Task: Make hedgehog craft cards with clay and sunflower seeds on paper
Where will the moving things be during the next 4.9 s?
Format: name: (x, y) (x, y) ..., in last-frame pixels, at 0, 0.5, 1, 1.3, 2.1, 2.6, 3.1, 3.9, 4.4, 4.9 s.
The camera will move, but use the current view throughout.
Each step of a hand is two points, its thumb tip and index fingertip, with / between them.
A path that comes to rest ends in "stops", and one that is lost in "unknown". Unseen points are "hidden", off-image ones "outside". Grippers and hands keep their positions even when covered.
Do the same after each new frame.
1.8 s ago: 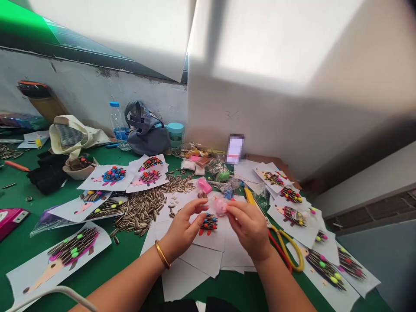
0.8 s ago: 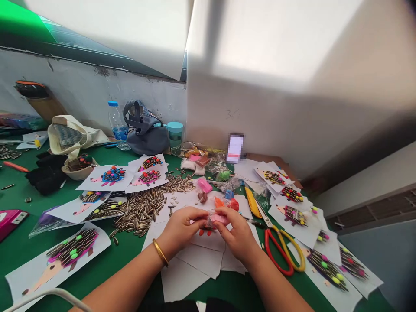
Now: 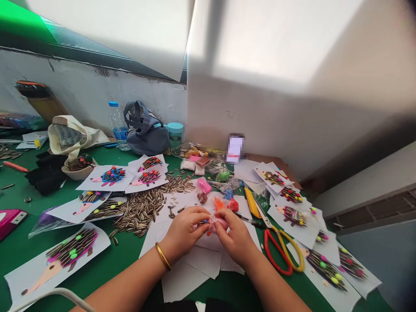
small plastic bag of light pink clay: (218, 223) (220, 224) (224, 216) (238, 204) (243, 200) stops
tiny piece of light pink clay: hidden hidden hidden (205, 209) (202, 214) (209, 220) (197, 229) hidden hidden (193, 231)
left hand: (209, 224)/(213, 223) (207, 220)/(210, 221) (204, 214)/(206, 218) (208, 212)/(209, 211) (203, 208)/(206, 222) (212, 218)/(213, 232) (192, 203)/(210, 204) (179, 197)/(203, 196) stops
right hand: (217, 224)/(214, 220) (220, 222)/(216, 219) (225, 215)/(222, 213) (242, 205)/(239, 196) (218, 221)/(213, 209) (214, 224)/(207, 220) (205, 231)/(197, 228) (190, 252)/(191, 222) (189, 259)/(186, 232) (191, 253)/(188, 232)

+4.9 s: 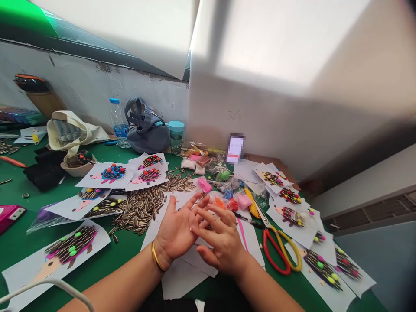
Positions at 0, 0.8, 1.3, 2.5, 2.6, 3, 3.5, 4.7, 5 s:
tiny piece of light pink clay: (193, 229) hidden hidden (219, 212) (219, 212) (216, 211) (215, 212) hidden hidden
left hand: (177, 195)/(202, 193) (179, 195)/(203, 193) (178, 195)/(203, 194) (193, 212)/(203, 206) (193, 213)/(203, 206) (193, 216)/(204, 208) (194, 215)/(203, 208) (204, 228)/(206, 206) (204, 229)/(205, 206)
right hand: (191, 251)/(188, 230) (192, 248)/(189, 229) (194, 245)/(186, 232) (224, 215)/(219, 214) (223, 215)/(218, 212) (219, 213)/(214, 211) (218, 214)/(213, 212) (222, 217)/(213, 212) (220, 219)/(212, 213)

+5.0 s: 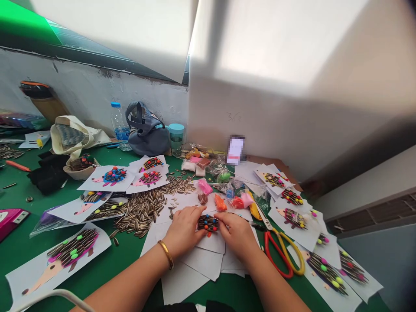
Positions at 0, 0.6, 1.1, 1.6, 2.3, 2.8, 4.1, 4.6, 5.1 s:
small plastic bag of light pink clay: (246, 199) (246, 199) (246, 199) (246, 199) (227, 207) (218, 220) (220, 224) (219, 225) (222, 223)
left hand: (205, 231)/(206, 209) (204, 231)/(206, 209) (204, 230)/(206, 209) (204, 230)/(206, 209) (204, 216)/(208, 208) (210, 220)/(213, 223) (208, 222)/(207, 226) (210, 224)/(205, 232) (204, 218)/(212, 214)
right hand: (221, 221)/(213, 216) (222, 222)/(213, 217) (221, 223)/(213, 218) (225, 219)/(216, 214) (230, 214)/(232, 210) (220, 225)/(216, 213) (222, 228)/(217, 220) (221, 228)/(217, 220) (223, 226)/(218, 217)

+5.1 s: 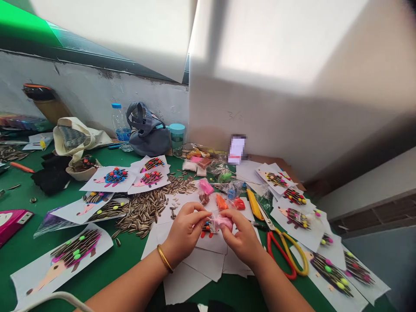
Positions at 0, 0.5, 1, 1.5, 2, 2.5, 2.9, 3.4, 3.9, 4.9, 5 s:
small plastic bag of light pink clay: (224, 223) (223, 222) (222, 221) (248, 201) (248, 207) stops
tiny piece of light pink clay: hidden hidden hidden (204, 210) (210, 220) (193, 229) (193, 230) hidden hidden hidden hidden
left hand: (205, 218)/(213, 214) (207, 218)/(208, 223) (209, 218)/(204, 220) (205, 211)/(204, 211) (214, 221)/(210, 228) (182, 200)/(213, 203) (179, 199)/(206, 199) (182, 199)/(206, 198) (180, 199)/(205, 197) (185, 201)/(209, 201) (187, 202)/(212, 203)
right hand: (225, 226)/(220, 217) (224, 225)/(220, 217) (223, 224)/(220, 215) (250, 202)/(250, 193) (214, 229)/(210, 220) (200, 242)/(191, 229) (192, 258)/(191, 230) (191, 260)/(190, 229) (192, 263)/(187, 238) (197, 247)/(191, 240) (196, 247)/(192, 243)

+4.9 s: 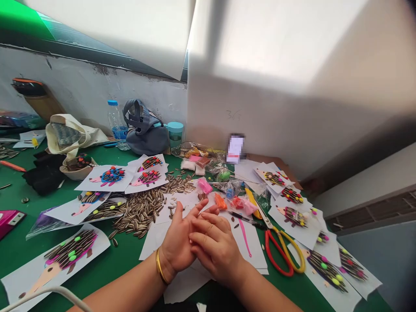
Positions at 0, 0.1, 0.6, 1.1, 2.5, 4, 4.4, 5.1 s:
small plastic bag of light pink clay: (248, 206) (248, 206) (248, 206) (248, 206) (248, 206) (248, 206) (244, 202) (216, 223)
tiny piece of light pink clay: hidden hidden (227, 214) (220, 225) (219, 222) hidden hidden hidden
left hand: (184, 201)/(208, 201) (186, 202)/(211, 203) (196, 202)/(200, 200) (206, 242)/(210, 209) (203, 239)/(207, 209) (203, 238)/(207, 208) (207, 225)/(208, 209) (209, 222)/(211, 218)
right hand: (196, 247)/(190, 240) (194, 247)/(190, 243) (229, 217)/(226, 216) (224, 226)/(221, 227) (223, 223)/(220, 224) (233, 209)/(232, 211) (246, 208)/(243, 198) (219, 228)/(213, 220)

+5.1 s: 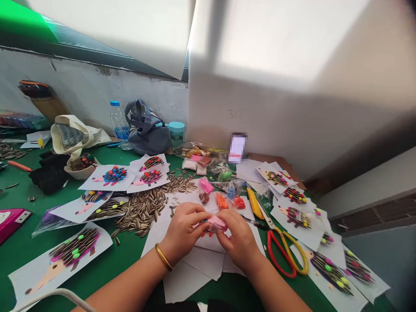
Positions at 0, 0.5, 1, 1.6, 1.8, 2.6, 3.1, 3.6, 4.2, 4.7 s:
small plastic bag of light pink clay: (216, 223) (218, 226) (222, 232) (223, 228) (223, 229) (250, 202) stops
tiny piece of light pink clay: hidden hidden hidden hidden hidden (207, 217) (203, 214) (210, 220) (193, 234) hidden
left hand: (210, 221)/(212, 217) (209, 221)/(210, 221) (211, 227)/(210, 231) (211, 225)/(213, 226) (213, 226)/(214, 224) (208, 217)/(208, 218) (205, 212)/(202, 226) (211, 220)/(211, 236) (188, 200)/(217, 206) (177, 197)/(205, 197)
right hand: (220, 228)/(214, 220) (219, 230)/(216, 229) (218, 234)/(220, 240) (220, 232)/(219, 237) (220, 232)/(219, 238) (253, 207)/(252, 195) (233, 217)/(225, 205) (215, 229)/(210, 219) (201, 240)/(193, 235) (189, 267)/(188, 235)

